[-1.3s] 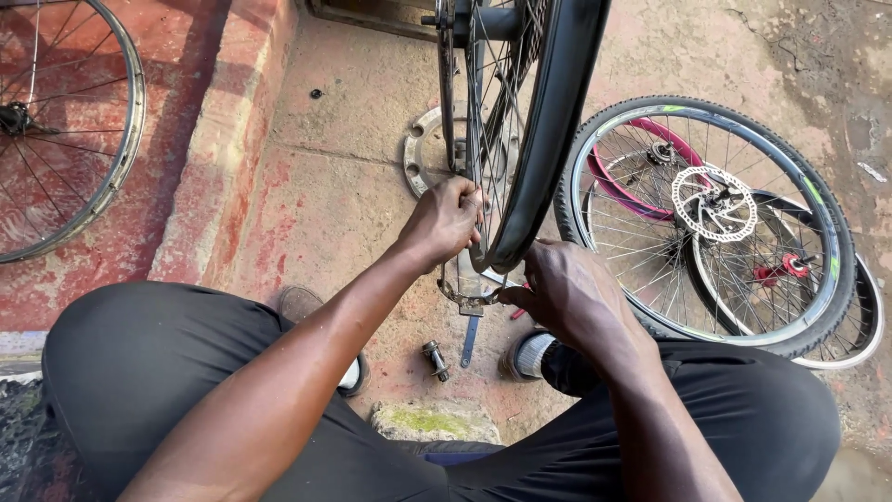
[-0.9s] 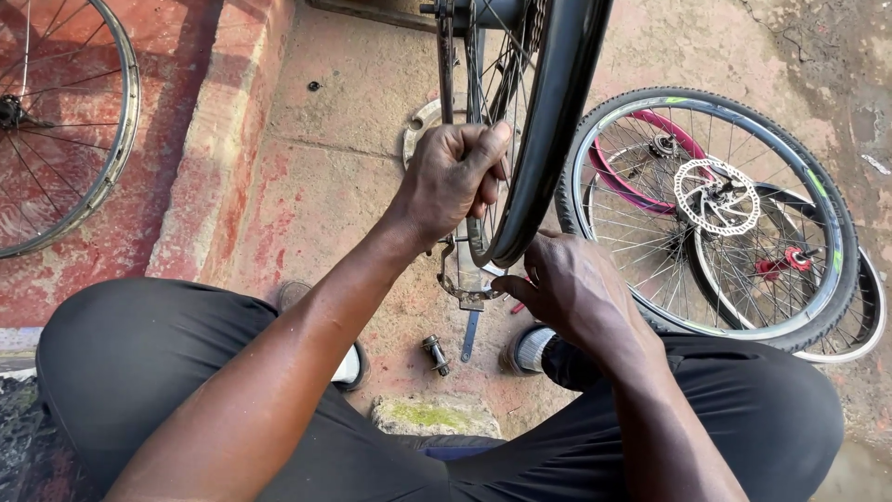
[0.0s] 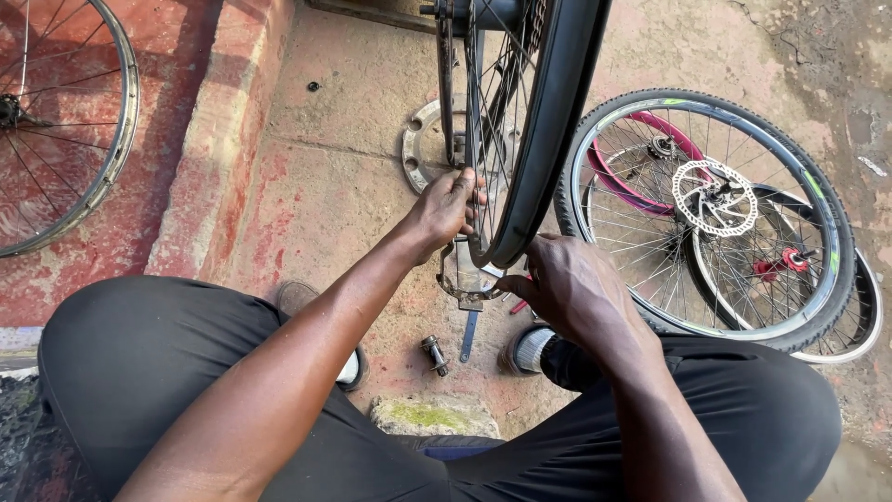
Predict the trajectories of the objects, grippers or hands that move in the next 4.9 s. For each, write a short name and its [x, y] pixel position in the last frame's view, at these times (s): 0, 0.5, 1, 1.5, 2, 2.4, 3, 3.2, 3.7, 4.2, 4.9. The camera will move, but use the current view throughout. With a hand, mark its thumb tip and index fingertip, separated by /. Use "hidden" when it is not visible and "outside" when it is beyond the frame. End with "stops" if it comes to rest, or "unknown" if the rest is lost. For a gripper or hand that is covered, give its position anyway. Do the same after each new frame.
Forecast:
left hand: [465, 169]/[479, 188] [466, 137]/[491, 173] [477, 131]/[500, 166] [473, 149]/[490, 174] [468, 160]/[478, 187] [455, 249]/[463, 251] [463, 249]/[474, 257] [462, 248]/[473, 260] [456, 238]/[464, 247] stops
right hand: [511, 289]/[537, 280] [512, 292]/[538, 280] [509, 291]/[539, 284] [509, 293]/[537, 279] [497, 281]/[535, 285] [497, 276]/[536, 287] [497, 277]/[539, 285] [496, 276]/[539, 287] [499, 279]/[541, 288] [495, 276]/[538, 287] [494, 273]/[538, 287]

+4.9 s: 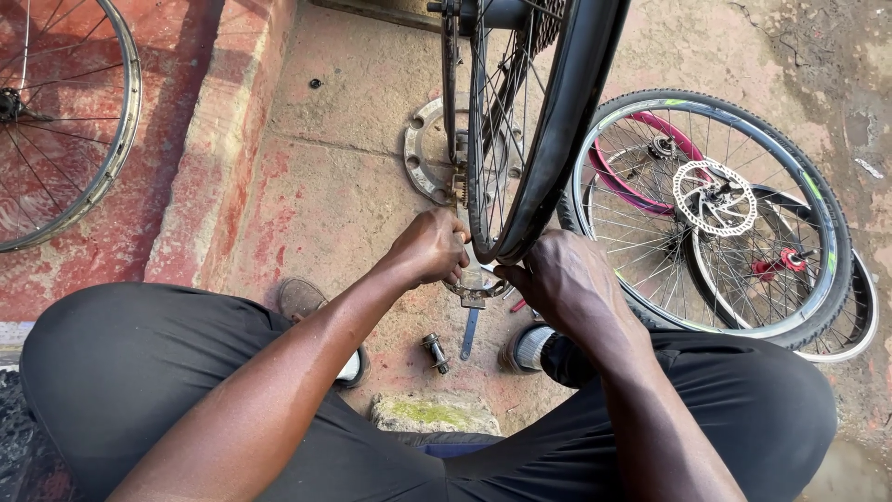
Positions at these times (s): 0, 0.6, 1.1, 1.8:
black spoked bicycle wheel without tire: [537, 106] [560, 100] [585, 100] [605, 110]
left hand: [460, 236]/[467, 245] [476, 252]/[495, 269] [503, 228]/[543, 220] [520, 204]/[562, 191]
right hand: [495, 271]/[539, 287] [575, 248]/[568, 236] [564, 285]/[560, 272] [563, 236]/[553, 225]

